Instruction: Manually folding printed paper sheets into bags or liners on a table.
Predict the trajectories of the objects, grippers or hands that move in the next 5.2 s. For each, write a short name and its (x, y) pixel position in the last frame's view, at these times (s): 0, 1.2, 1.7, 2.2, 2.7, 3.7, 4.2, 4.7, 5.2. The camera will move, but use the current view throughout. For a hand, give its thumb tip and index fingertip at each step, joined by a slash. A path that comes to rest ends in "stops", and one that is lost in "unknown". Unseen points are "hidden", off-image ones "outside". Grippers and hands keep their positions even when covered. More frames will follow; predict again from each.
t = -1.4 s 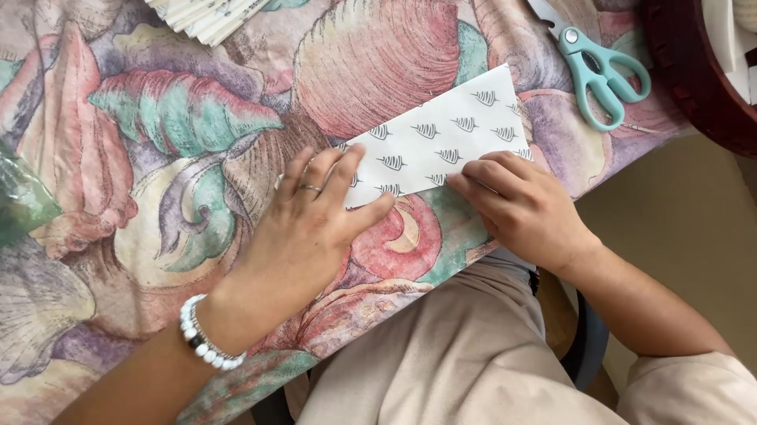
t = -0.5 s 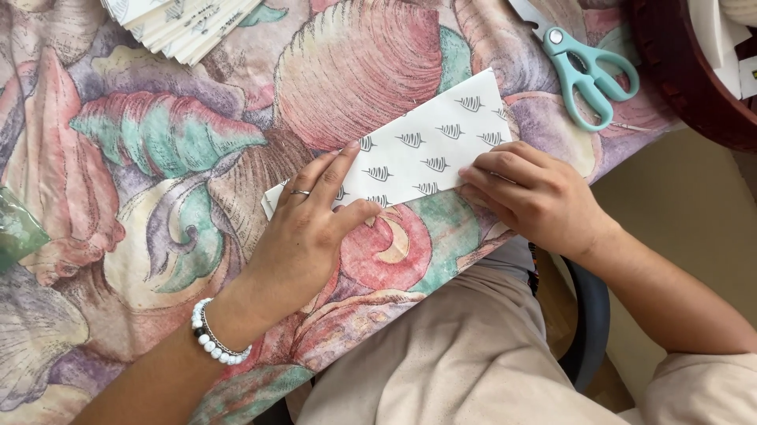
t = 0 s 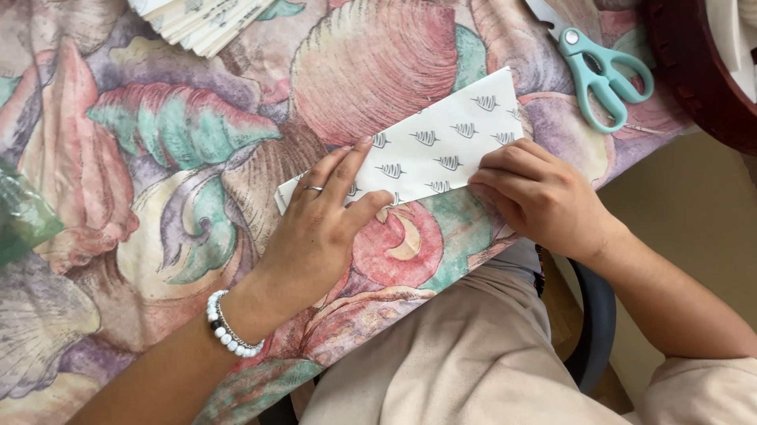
folded leaf-print paper bag: (423, 149) (426, 152) (424, 149) (414, 139) (428, 149) outside outside stops
left hand: (339, 211)/(385, 195) (342, 220)/(392, 199) (345, 214)/(404, 188) (322, 216)/(369, 179) (380, 165)/(379, 131) outside unknown
right hand: (474, 188)/(470, 178) (493, 103)/(490, 83) (482, 185)/(474, 170) (399, 189)/(371, 136) (493, 106)/(489, 77) outside outside outside outside

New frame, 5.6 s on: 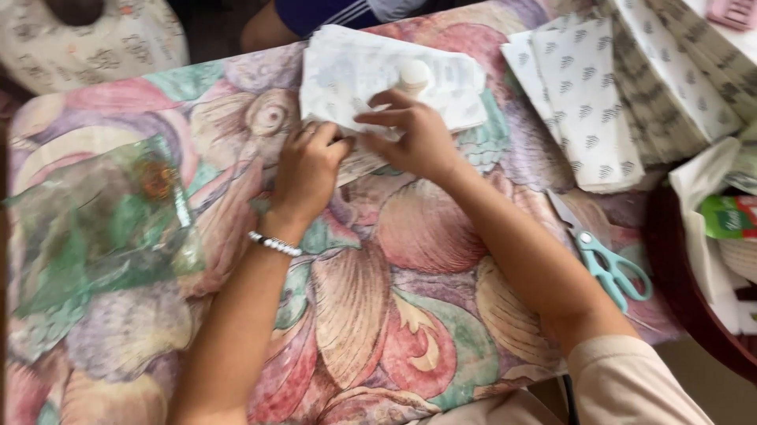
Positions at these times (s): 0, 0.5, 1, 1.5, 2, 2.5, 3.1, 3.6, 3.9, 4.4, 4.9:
white printed paper sheet: hidden hidden hidden (381, 91) (354, 129) (324, 133) (227, 220) (354, 219) (368, 203) (387, 204) (382, 207)
small white bottle: (412, 77) (412, 77) (412, 77) (412, 77) (389, 120) (392, 97) (406, 97) stops
left hand: (352, 148)/(352, 146) (340, 143)/(341, 140) (350, 134)/(352, 130) (344, 110)/(310, 90) (294, 92)/(323, 89) (285, 118)/(288, 102) (158, 263)/(159, 221) (281, 222)/(281, 199) (305, 217)/(297, 184) (311, 222)/(295, 195) (319, 225)/(293, 197)
right hand: (370, 136)/(358, 123) (361, 132)/(361, 126) (366, 131)/(365, 126) (384, 106)/(380, 104) (360, 143)/(364, 79) (389, 115)/(392, 109) (375, 209)/(348, 109) (431, 218)/(445, 148) (469, 231)/(506, 155) (466, 222)/(518, 159) (466, 214)/(515, 158)

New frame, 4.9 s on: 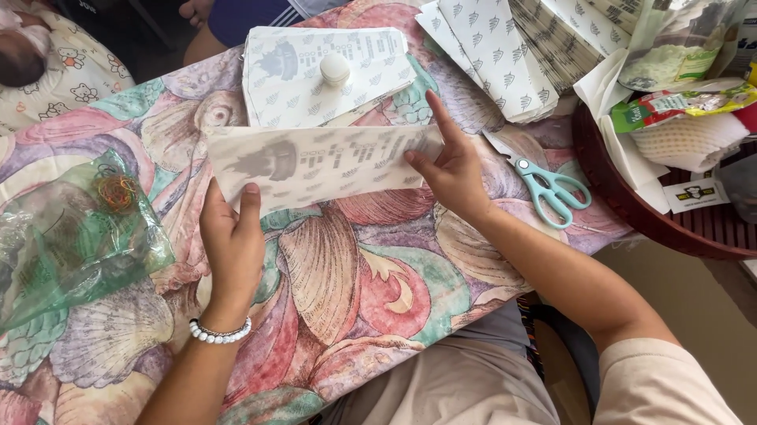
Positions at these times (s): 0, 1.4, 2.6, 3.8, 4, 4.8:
white printed paper sheet: (322, 162) (321, 153) (313, 167) (371, 264) stops
left hand: (261, 182)/(236, 165) (256, 186)/(219, 170) (255, 192)/(243, 174) (305, 214)/(308, 210) (299, 216)/(306, 213) (294, 219)/(300, 216)
right hand: (406, 161)/(432, 97) (399, 160)/(429, 94) (316, 118)/(316, 116) (347, 206)/(351, 208) (355, 202)/(355, 210) (354, 206)/(350, 210)

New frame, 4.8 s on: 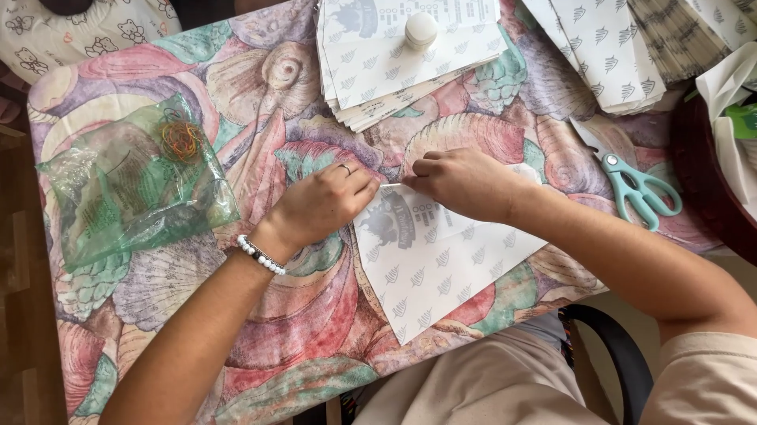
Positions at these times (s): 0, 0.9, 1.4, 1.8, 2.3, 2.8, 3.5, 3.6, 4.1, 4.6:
white printed paper sheet: (438, 248) (439, 249) (440, 247) (436, 249) (448, 246) stops
left hand: (362, 190)/(368, 188) (363, 199)/(361, 202) (342, 198)/(342, 199) (370, 211)/(395, 178) (379, 216)/(396, 189) (375, 216)/(400, 184) (383, 217)/(411, 183) (385, 218)/(412, 183) (390, 218)/(411, 182) (395, 222)/(417, 181)
right hand: (428, 184)/(421, 188) (419, 194)/(403, 193) (424, 193)/(408, 194) (414, 193)/(404, 195) (477, 171)/(463, 182) (494, 179)/(478, 183) (508, 174)/(496, 176) (508, 174)/(497, 173) (521, 176)/(509, 181) (512, 182)/(505, 184)

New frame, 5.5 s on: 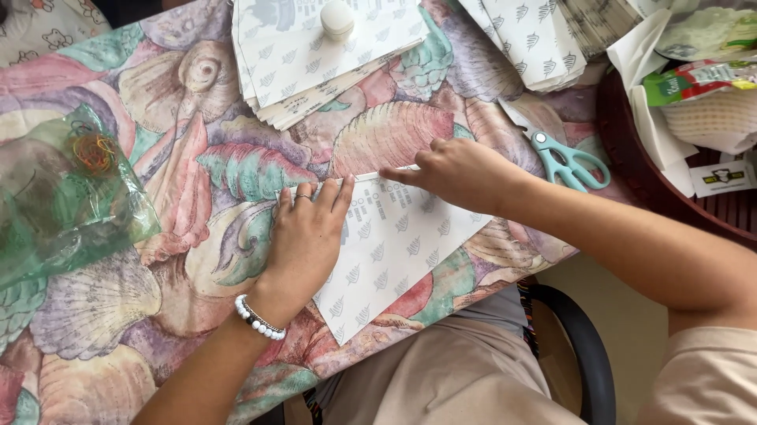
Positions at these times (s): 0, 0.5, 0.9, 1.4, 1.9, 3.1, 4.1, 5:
left hand: (331, 221)/(349, 180) (351, 206)/(355, 188) (353, 209)/(367, 175) (355, 202)/(370, 173) (363, 205)/(379, 173) (368, 208)/(386, 170) (371, 200)/(392, 171) (373, 196)/(397, 172)
right hand: (431, 178)/(395, 174) (431, 176)/(386, 172) (429, 175)/(392, 172) (431, 176)/(394, 173) (435, 168)/(425, 170) (441, 169)/(443, 172) (439, 177)/(424, 174) (425, 180)/(414, 174)

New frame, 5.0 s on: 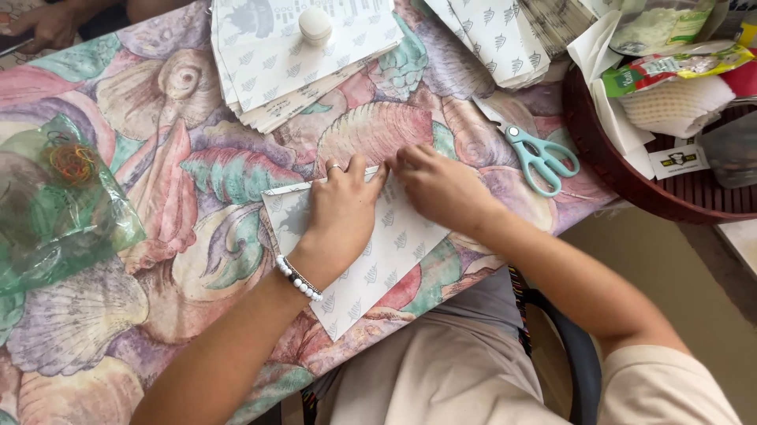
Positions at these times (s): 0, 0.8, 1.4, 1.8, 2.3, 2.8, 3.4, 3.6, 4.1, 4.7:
white printed paper sheet: (374, 234) (368, 236) (368, 234) (363, 230) (352, 237) (365, 231) (373, 231) (374, 231) (381, 219) (344, 97)
left hand: (359, 195)/(382, 170) (354, 213)/(344, 175) (334, 222)/(317, 187) (331, 218)/(330, 182) (330, 217)/(325, 182) (363, 195)/(349, 140) (378, 198)/(364, 175) (377, 198)/(362, 170) (394, 190)/(380, 183) (318, 120)/(305, 106)
right hand: (409, 177)/(398, 172) (397, 192)/(357, 167) (430, 181)/(425, 182) (437, 171)/(440, 176) (398, 183)/(396, 184) (482, 170)/(461, 142) (491, 187)/(471, 159) (490, 189)/(474, 163) (473, 192)/(477, 148) (394, 155)/(417, 89)

